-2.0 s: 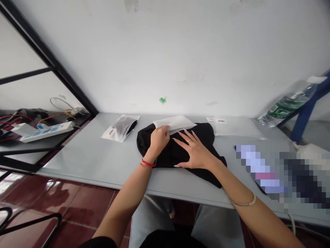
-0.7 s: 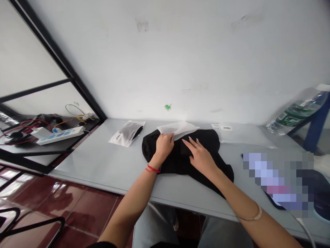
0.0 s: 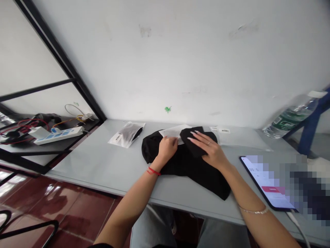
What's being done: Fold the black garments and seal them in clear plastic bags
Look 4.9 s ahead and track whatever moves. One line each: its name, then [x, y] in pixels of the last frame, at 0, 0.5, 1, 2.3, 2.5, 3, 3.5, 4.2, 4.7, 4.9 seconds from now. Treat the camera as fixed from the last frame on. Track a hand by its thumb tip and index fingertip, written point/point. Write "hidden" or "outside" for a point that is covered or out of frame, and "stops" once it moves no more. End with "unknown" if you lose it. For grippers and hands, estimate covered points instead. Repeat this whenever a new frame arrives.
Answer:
frosted clear plastic bag: [175, 132] [177, 130] [179, 135] [185, 134] [186, 133] [186, 137] [185, 136] stops
black fabric garment: [195, 141] [187, 147] [183, 153] [187, 138] [188, 138] [187, 141] [186, 141] [185, 138] stops
left hand: [176, 140]/[179, 141] [174, 134]/[176, 135] [175, 138]/[177, 135] [190, 145]/[194, 143] [190, 147]/[196, 144] [192, 149]/[192, 141] [185, 147]/[186, 140] [181, 148]/[187, 138] [188, 146]/[185, 133] [186, 147]/[179, 131]
right hand: [205, 150]/[191, 138] [201, 156]/[182, 146] [198, 162]/[179, 153] [197, 149]/[191, 136] [198, 148]/[191, 136] [196, 151]/[194, 138] [199, 145]/[197, 142] [207, 145]/[202, 142] [209, 145]/[202, 144] [201, 146]/[199, 143]

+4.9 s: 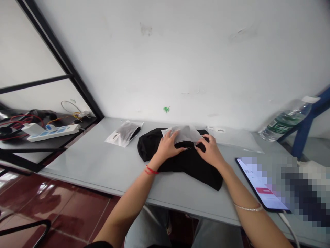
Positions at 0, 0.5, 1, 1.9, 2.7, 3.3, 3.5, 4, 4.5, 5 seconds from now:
frosted clear plastic bag: [183, 134] [181, 135] [180, 134] [178, 130] [115, 136] stops
black fabric garment: [184, 138] [181, 137] [181, 136] [179, 130] [115, 134] stops
black fabric garment: [184, 159] [184, 159] [184, 159] [184, 159] [184, 159] [184, 159] [188, 150] [181, 147] [182, 148] [185, 151]
left hand: [184, 148]/[177, 131] [174, 142]/[166, 137] [178, 144]/[173, 129] [178, 136]/[185, 128] [143, 133]/[139, 126] [181, 161]/[183, 142] [173, 175]/[182, 152] [168, 156]/[176, 152] [166, 150]/[169, 148] [168, 151]/[168, 150]
right hand: [199, 147]/[197, 144] [192, 149]/[190, 145] [192, 149]/[192, 141] [187, 151]/[186, 141] [183, 155]/[182, 144] [192, 152]/[191, 142] [193, 150]/[192, 142] [181, 167]/[177, 150] [208, 156]/[194, 144] [218, 156]/[217, 159]

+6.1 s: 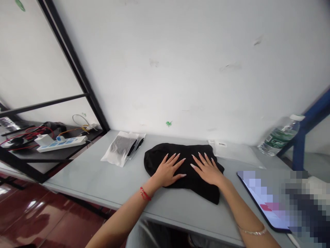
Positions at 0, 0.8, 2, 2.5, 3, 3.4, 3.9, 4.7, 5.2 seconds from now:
black fabric garment: [186, 164] [198, 171] [183, 171] [181, 170] [185, 173] [193, 177] [193, 173] [182, 175] [204, 177]
left hand: [185, 176]/[186, 159] [177, 181]/[180, 164] [157, 156]/[163, 155] [155, 165]/[162, 165] [160, 164]/[162, 167] [192, 169]/[185, 154] [191, 180]/[182, 162] [145, 163]/[140, 162] [178, 162]/[180, 158]
right hand: [191, 166]/[193, 156] [199, 167]/[199, 158] [212, 165]/[211, 163] [215, 173]/[213, 173] [210, 165]/[217, 177] [210, 166]/[216, 168] [185, 168]/[181, 155] [178, 178]/[170, 168] [181, 180]/[177, 160]

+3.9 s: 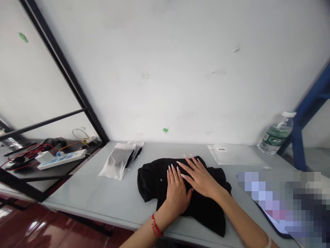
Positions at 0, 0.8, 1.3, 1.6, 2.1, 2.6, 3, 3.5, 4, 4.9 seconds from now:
black fabric garment: [185, 182] [178, 181] [189, 179] [190, 179] [188, 183] [188, 180] [186, 180] [186, 176] [194, 174] [201, 174]
left hand: [192, 187]/[181, 169] [144, 173]/[140, 172] [176, 170]/[177, 165] [196, 180]/[194, 173] [170, 181]/[166, 164] [177, 193]/[176, 170] [176, 193]/[168, 171] [172, 178]/[173, 159] [186, 180]/[195, 159] [188, 173]/[197, 160]
right hand: [184, 175]/[180, 162] [178, 187]/[169, 176] [181, 188]/[176, 167] [196, 165]/[191, 153] [183, 176]/[178, 162] [176, 187]/[173, 167] [178, 189]/[178, 163] [187, 181]/[186, 158] [199, 169]/[190, 152] [213, 170]/[200, 157]

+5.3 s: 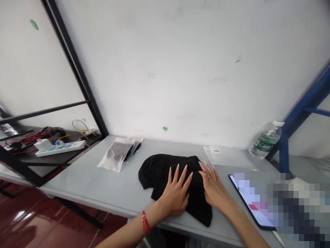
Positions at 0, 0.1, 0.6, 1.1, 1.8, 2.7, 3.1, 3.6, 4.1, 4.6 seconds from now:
black fabric garment: [192, 181] [194, 180] [186, 173] [187, 170] [185, 175] [193, 173] [190, 171] [186, 171] stops
frosted clear plastic bag: [229, 157] [229, 157] [229, 157] [229, 157] [229, 157] [229, 153] [224, 142] [178, 146] [177, 150] [176, 150]
left hand: [187, 196]/[193, 174] [192, 200]/[194, 175] [194, 181]/[188, 159] [194, 181]/[186, 158] [180, 162]/[179, 152] [217, 156]/[226, 155] [206, 143]/[216, 140] [170, 150]/[175, 149] [171, 158]/[173, 158] [170, 158]/[173, 158]
right hand: [210, 188]/[198, 173] [209, 189]/[198, 173] [180, 169]/[180, 156] [180, 170]/[180, 156] [189, 198]/[180, 163] [187, 193]/[179, 159] [186, 185]/[180, 161] [187, 191]/[178, 162] [195, 181]/[183, 162] [186, 194]/[181, 163]

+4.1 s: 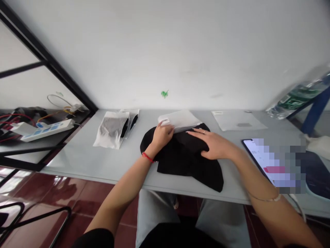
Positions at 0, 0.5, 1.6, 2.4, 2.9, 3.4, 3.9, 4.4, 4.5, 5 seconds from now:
black fabric garment: [191, 142] [190, 143] [191, 137] [191, 137] [189, 136] [190, 138] [188, 136] [187, 137] [187, 137] [181, 143]
frosted clear plastic bag: [179, 119] [179, 119] [177, 119] [178, 119] [177, 118] [176, 119] [164, 114] [163, 114] [163, 114] [178, 118]
left hand: [173, 129]/[175, 129] [172, 129]/[175, 129] [173, 127]/[175, 129] [173, 130]/[177, 127] [182, 141]/[186, 128] [174, 138]/[185, 130] [170, 127]/[171, 119] [154, 122]/[156, 118] [154, 121]/[156, 120] [170, 125]/[174, 125]
right hand: [202, 151]/[188, 132] [193, 164]/[186, 134] [195, 144]/[190, 128] [194, 146]/[189, 128] [194, 145]/[189, 127] [194, 151]/[189, 121] [206, 143]/[188, 130] [205, 143]/[186, 130] [205, 143]/[186, 130] [194, 144]/[179, 139]

